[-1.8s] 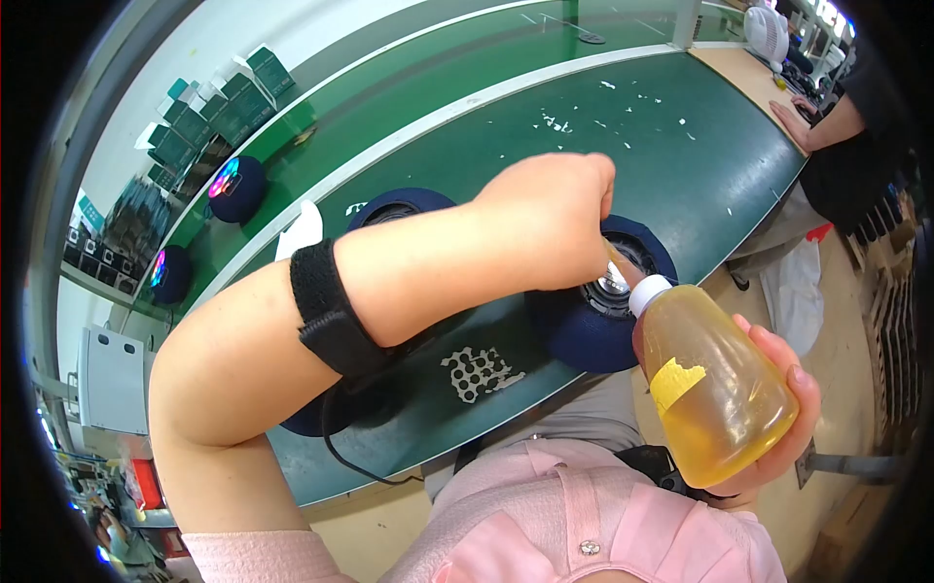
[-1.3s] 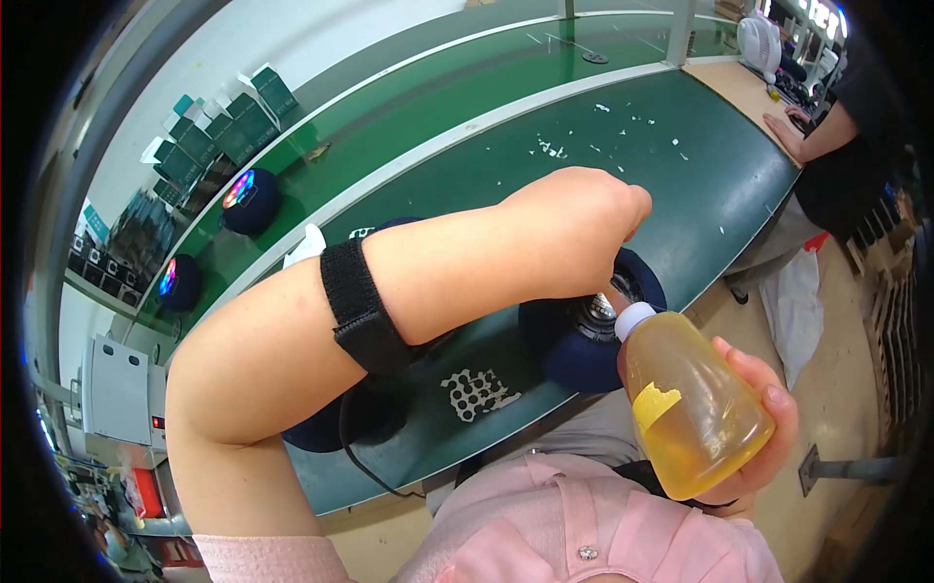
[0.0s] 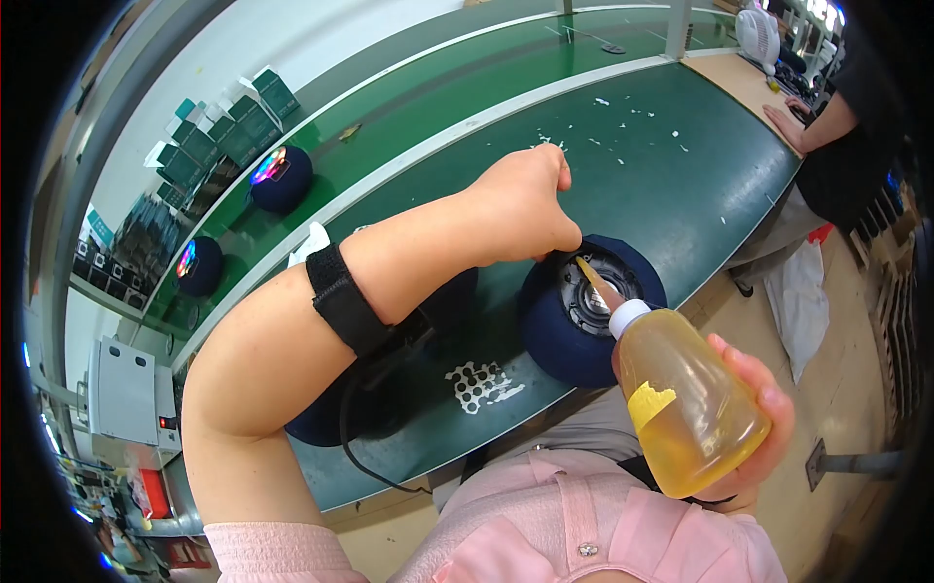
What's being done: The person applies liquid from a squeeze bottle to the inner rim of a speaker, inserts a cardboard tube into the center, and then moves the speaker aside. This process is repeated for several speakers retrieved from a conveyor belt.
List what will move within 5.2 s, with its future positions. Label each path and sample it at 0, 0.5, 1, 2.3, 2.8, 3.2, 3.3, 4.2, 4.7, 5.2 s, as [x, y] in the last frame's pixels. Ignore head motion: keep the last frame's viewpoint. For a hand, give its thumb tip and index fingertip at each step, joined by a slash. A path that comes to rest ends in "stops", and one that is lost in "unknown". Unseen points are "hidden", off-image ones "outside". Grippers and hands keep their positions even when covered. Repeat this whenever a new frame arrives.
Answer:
squeeze bottle of yellow glue: [687, 398] [708, 389] [723, 380] [789, 281] [832, 233] [767, 292] [734, 281] [642, 284] [661, 211] [664, 210]
navy spherical speaker: [591, 313] [590, 315] [591, 315] [594, 332] [698, 129] [712, 62] stops
navy spherical speaker: [280, 178] [280, 178] [280, 178] [280, 178] [280, 178] [280, 178] [280, 178] [280, 178] [388, 77] [386, 78]
left hand: [557, 235]/[550, 196] [555, 237]/[549, 197] [559, 241]/[553, 200] [576, 436]/[533, 344] [681, 151]/[640, 125] [674, 366]/[692, 358] [488, 416]/[509, 394] [341, 149]/[335, 128] [408, 87]/[356, 83] [394, 79]/[357, 92]
right hand: [779, 388]/[744, 343] [706, 426]/[785, 368] [720, 421]/[787, 355] [796, 292]/[742, 283] [843, 249]/[801, 234] [777, 293]/[728, 295] [743, 280]/[689, 292] [676, 270]/[618, 289] [691, 209]/[640, 217] [695, 210]/[641, 215]

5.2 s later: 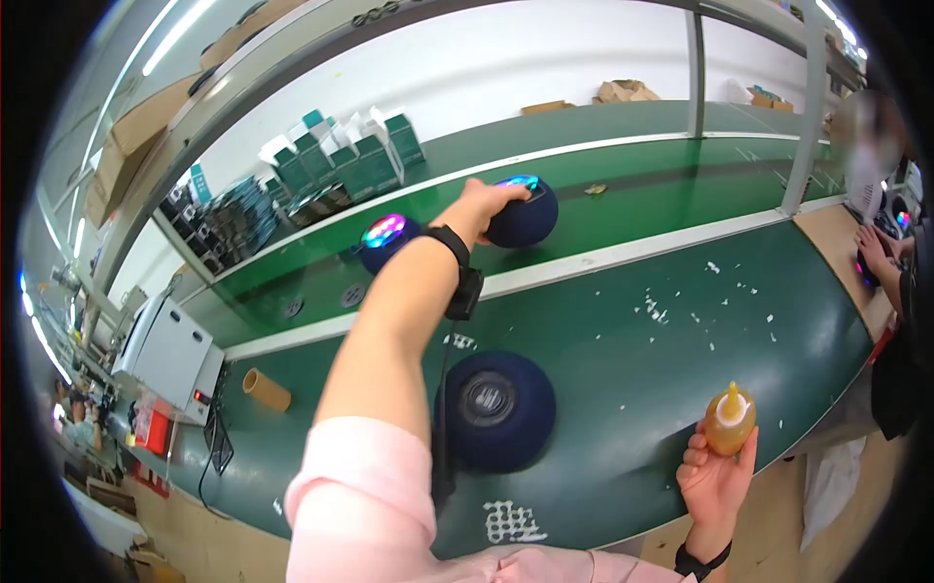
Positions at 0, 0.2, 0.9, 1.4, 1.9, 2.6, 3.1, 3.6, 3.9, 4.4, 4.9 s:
navy spherical speaker: [521, 211] [441, 237] [295, 382] [301, 370] [301, 358] [315, 375] stops
navy spherical speaker: [390, 245] [390, 245] [390, 245] [390, 245] [390, 245] [390, 245] [479, 223] [475, 213] [357, 226] [282, 460] [297, 457]
left hand: [526, 197]/[485, 191] [451, 204]/[436, 206] [303, 386]/[275, 349] [300, 384]/[285, 336] [292, 359]/[292, 337] [270, 378]/[269, 371] [478, 235]/[465, 180] [492, 208]/[459, 196] [318, 199]/[349, 209] [226, 454]/[270, 444] [248, 480]/[234, 469]
right hand: [756, 425]/[708, 421] [752, 423]/[705, 420] [750, 428]/[708, 415] [751, 433]/[706, 420] [750, 434]/[709, 417] [753, 433]/[710, 418] [759, 415]/[715, 403] [757, 411]/[715, 400] [753, 417]/[712, 405] [746, 418]/[709, 407] [750, 433]/[727, 401]

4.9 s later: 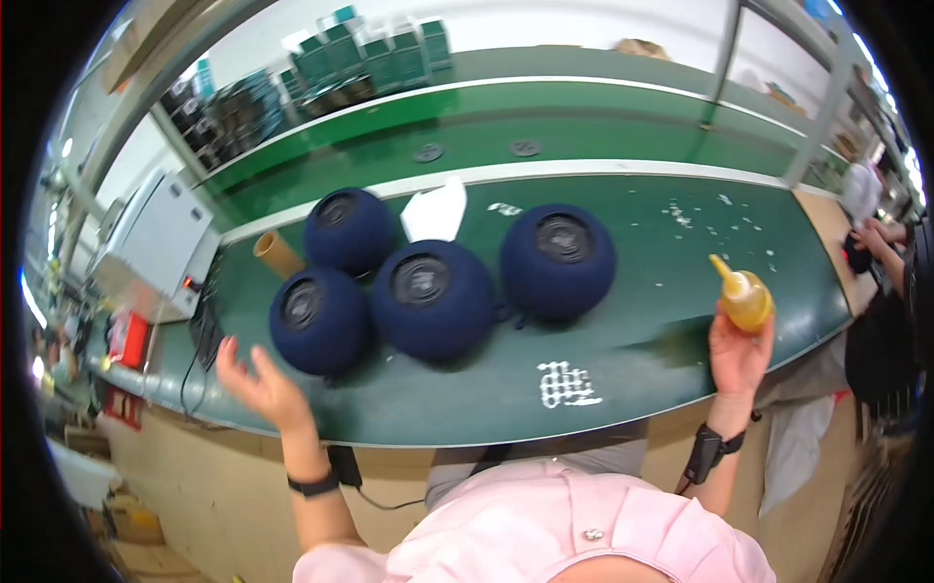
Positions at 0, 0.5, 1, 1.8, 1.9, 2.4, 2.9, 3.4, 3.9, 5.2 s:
squeeze bottle of yellow glue: [744, 302] [758, 306] [775, 317] [828, 386] [840, 401] [862, 462] [797, 386] [746, 398] stops
navy spherical speaker: [558, 262] [563, 259] [638, 288] [631, 319] [633, 319] [629, 341] [636, 346] stops
left hand: [261, 350]/[243, 338] [577, 313]/[583, 235] [641, 279]/[633, 251] [626, 268]/[642, 240] [626, 269]/[648, 241] [620, 275]/[639, 231] [619, 282]/[622, 261] [619, 282]/[618, 262] [619, 283]/[619, 263] [629, 293]/[629, 277]
right hand: [771, 317]/[750, 289] [778, 326]/[759, 293] [792, 340]/[773, 303] [833, 412]/[828, 372] [843, 428]/[840, 388] [850, 494]/[863, 457] [809, 435]/[817, 392] [723, 440]/[803, 381] [717, 436]/[800, 387] [726, 433]/[803, 389]

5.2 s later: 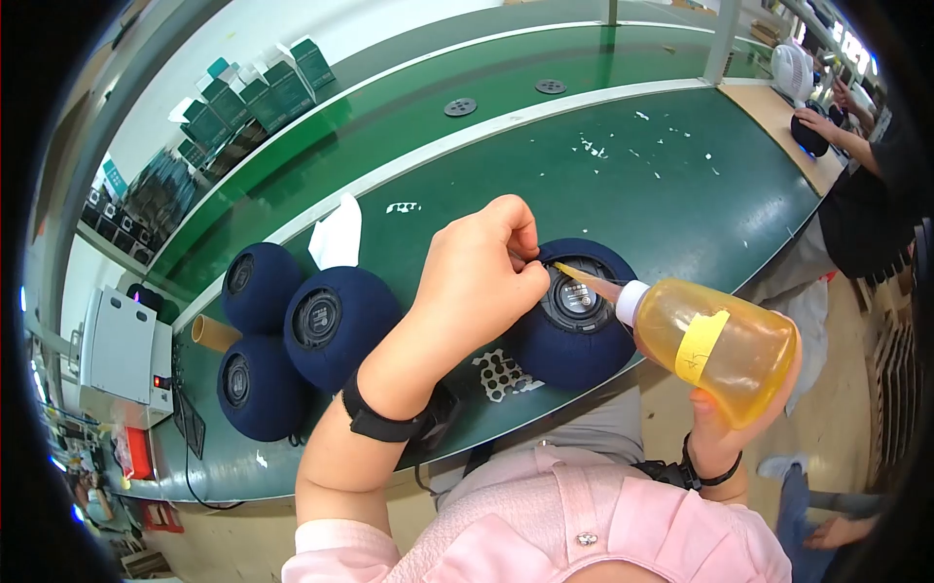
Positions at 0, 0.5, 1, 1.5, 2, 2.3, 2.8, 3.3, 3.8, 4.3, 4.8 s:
squeeze bottle of yellow glue: [712, 347] [722, 368] [722, 380] [719, 382] [683, 400] [658, 414] [717, 397] [717, 400] [714, 408] [701, 401] [663, 415]
navy spherical speaker: [571, 313] [583, 330] [582, 329] [579, 325] [581, 325] [587, 321] [588, 321] [593, 322] [594, 320] [577, 332] [549, 341]
left hand: [525, 264]/[518, 247] [568, 245]/[570, 222] [581, 252]/[607, 236] [562, 245]/[570, 213] [559, 244]/[564, 212] [557, 244]/[561, 211] [570, 255]/[569, 216] [619, 245]/[637, 237] [600, 249]/[629, 234] [546, 272]/[542, 225] [552, 260]/[556, 236]
right hand: [686, 402]/[783, 315] [697, 427]/[788, 326] [690, 444]/[785, 336] [683, 448]/[787, 341] [647, 450]/[741, 358] [643, 455]/[697, 379] [682, 440]/[779, 373] [677, 442]/[786, 380] [672, 446]/[783, 393] [664, 440]/[771, 376] [631, 448]/[732, 389]

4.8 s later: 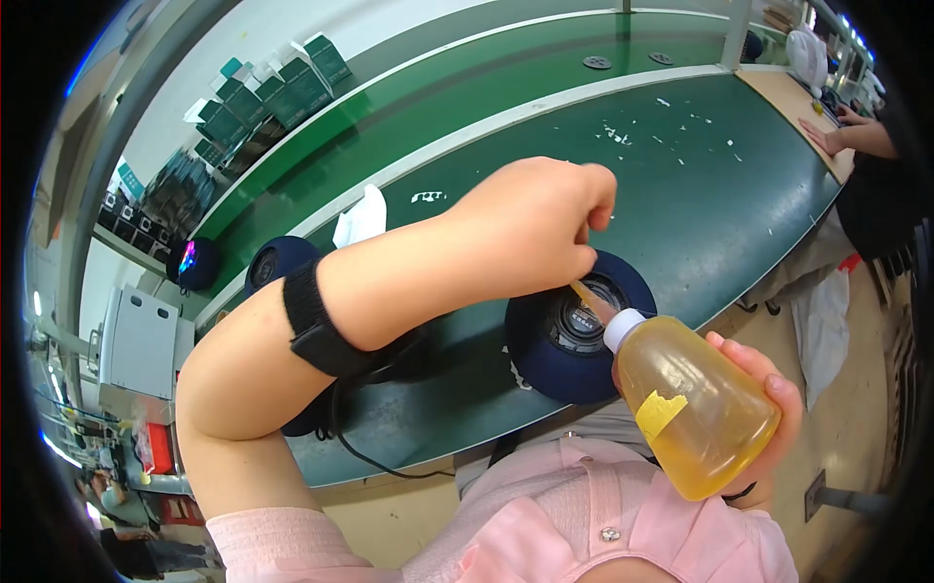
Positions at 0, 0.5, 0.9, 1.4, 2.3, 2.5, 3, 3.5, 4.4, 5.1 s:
squeeze bottle of yellow glue: [693, 404] [686, 406] [716, 391] [715, 371] [703, 390] [703, 392] [705, 398] [700, 394] [743, 351] [755, 297]
navy spherical speaker: [579, 328] [583, 318] [581, 315] [581, 313] [579, 314] [579, 312] [591, 317] stops
left hand: [582, 247]/[585, 221] [574, 236]/[593, 201] [565, 233]/[578, 194] [562, 231]/[573, 191] [595, 241]/[603, 215] [592, 250]/[615, 230] [565, 236]/[572, 198] [558, 237]/[559, 200] [559, 239]/[560, 203] [535, 213]/[548, 188]
right hand: [660, 437]/[762, 377] [734, 442]/[763, 362] [702, 427]/[791, 362] [677, 415]/[769, 345] [667, 424]/[773, 366] [672, 420]/[771, 370] [665, 439]/[779, 374] [662, 434]/[775, 372] [721, 406]/[805, 333] [795, 322]/[770, 277]

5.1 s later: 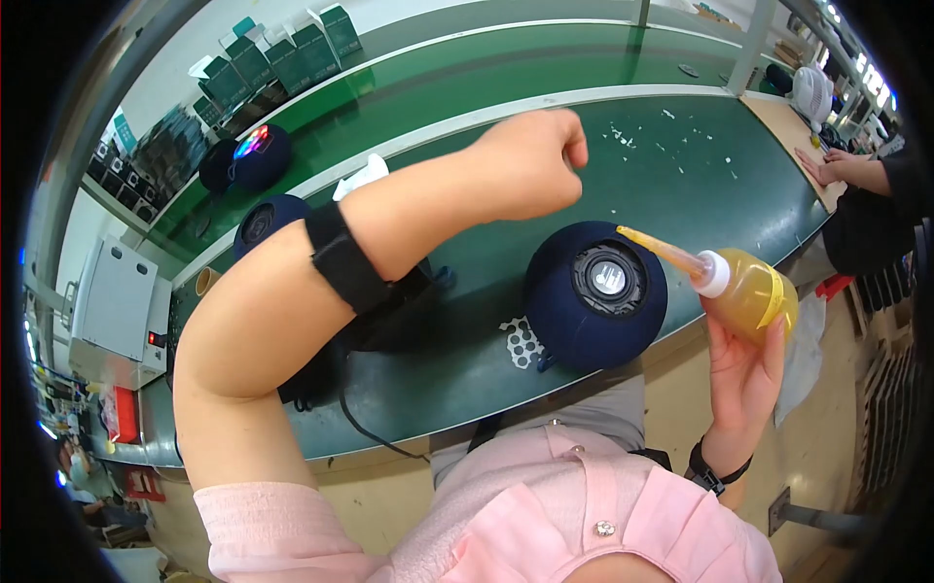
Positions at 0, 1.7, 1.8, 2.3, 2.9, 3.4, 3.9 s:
squeeze bottle of yellow glue: [749, 294] hidden [891, 382] [877, 363] [833, 344] [827, 318] [759, 278]
navy spherical speaker: [595, 296] [595, 296] [595, 296] [595, 296] [672, 214] [750, 110] [750, 110]

